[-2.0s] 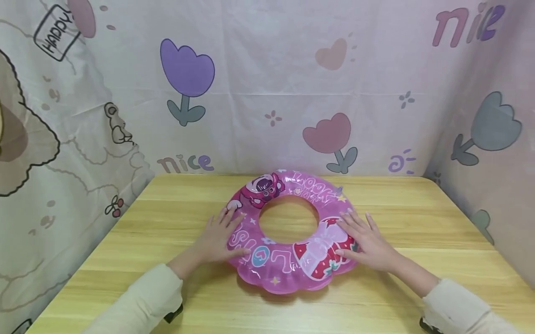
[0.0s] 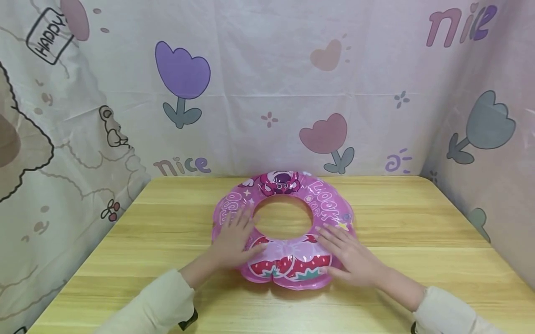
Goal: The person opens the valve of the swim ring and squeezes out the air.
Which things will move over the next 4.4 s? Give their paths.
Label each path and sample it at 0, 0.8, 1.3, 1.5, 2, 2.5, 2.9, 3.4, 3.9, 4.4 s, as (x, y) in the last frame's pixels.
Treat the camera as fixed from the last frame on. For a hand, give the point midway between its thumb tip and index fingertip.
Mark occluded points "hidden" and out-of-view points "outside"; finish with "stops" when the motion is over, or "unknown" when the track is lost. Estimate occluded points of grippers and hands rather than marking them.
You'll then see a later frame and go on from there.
left hand: (257, 231) (273, 257) (263, 257) (258, 255) (248, 243) (262, 245) (281, 251) (285, 257) stops
right hand: (312, 254) (314, 255) (307, 263) (304, 266) (300, 268) (325, 238) (335, 238) (337, 240) (337, 241) (342, 240)

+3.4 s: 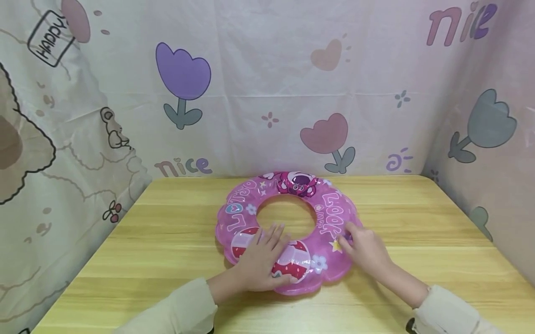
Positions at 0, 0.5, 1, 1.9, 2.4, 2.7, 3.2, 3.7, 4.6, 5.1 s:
right hand: (338, 239) (339, 240) (344, 239) (343, 236) (342, 232) (343, 228) (343, 228) (342, 233) (344, 237) (340, 239)

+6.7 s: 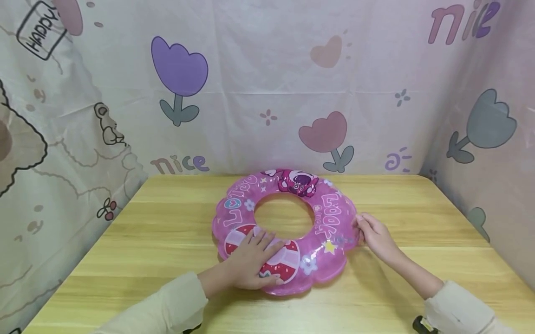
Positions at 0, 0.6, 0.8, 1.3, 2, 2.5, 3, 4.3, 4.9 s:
pink inflatable swim ring: (285, 231) (291, 233) (293, 232) (291, 229) (296, 227) stops
left hand: (279, 262) (276, 265) (275, 263) (264, 254) (248, 235) (250, 234) (271, 244) (275, 250) (276, 253)
right hand: (350, 223) (338, 217) (333, 220) (327, 234) (319, 246) (316, 249) (314, 248) (310, 252) (309, 252)

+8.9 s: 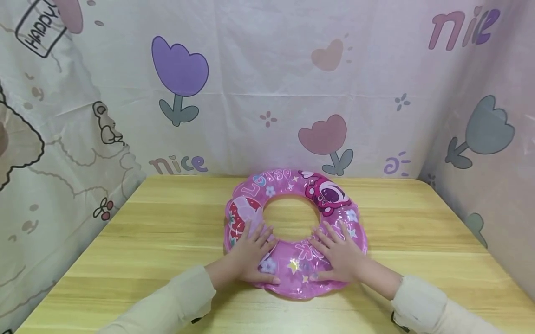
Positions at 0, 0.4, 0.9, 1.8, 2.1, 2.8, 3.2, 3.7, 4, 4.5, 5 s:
left hand: (273, 262) (268, 258) (273, 257) (281, 266) (282, 269) (281, 273) unknown
right hand: (305, 260) (304, 260) (303, 261) (299, 267) (297, 268) (298, 272) (299, 272) (300, 269) (301, 265) (294, 272) (293, 272)

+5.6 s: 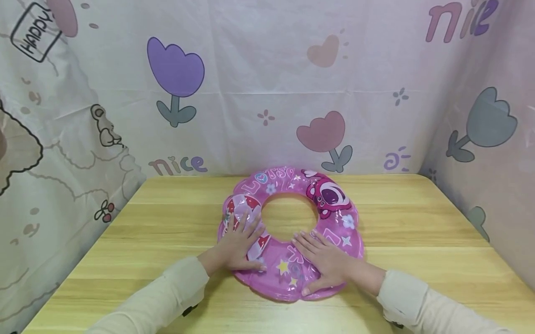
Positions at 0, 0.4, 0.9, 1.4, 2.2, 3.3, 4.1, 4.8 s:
left hand: (260, 248) (261, 249) (261, 250) (262, 252) (262, 250) (281, 266) unknown

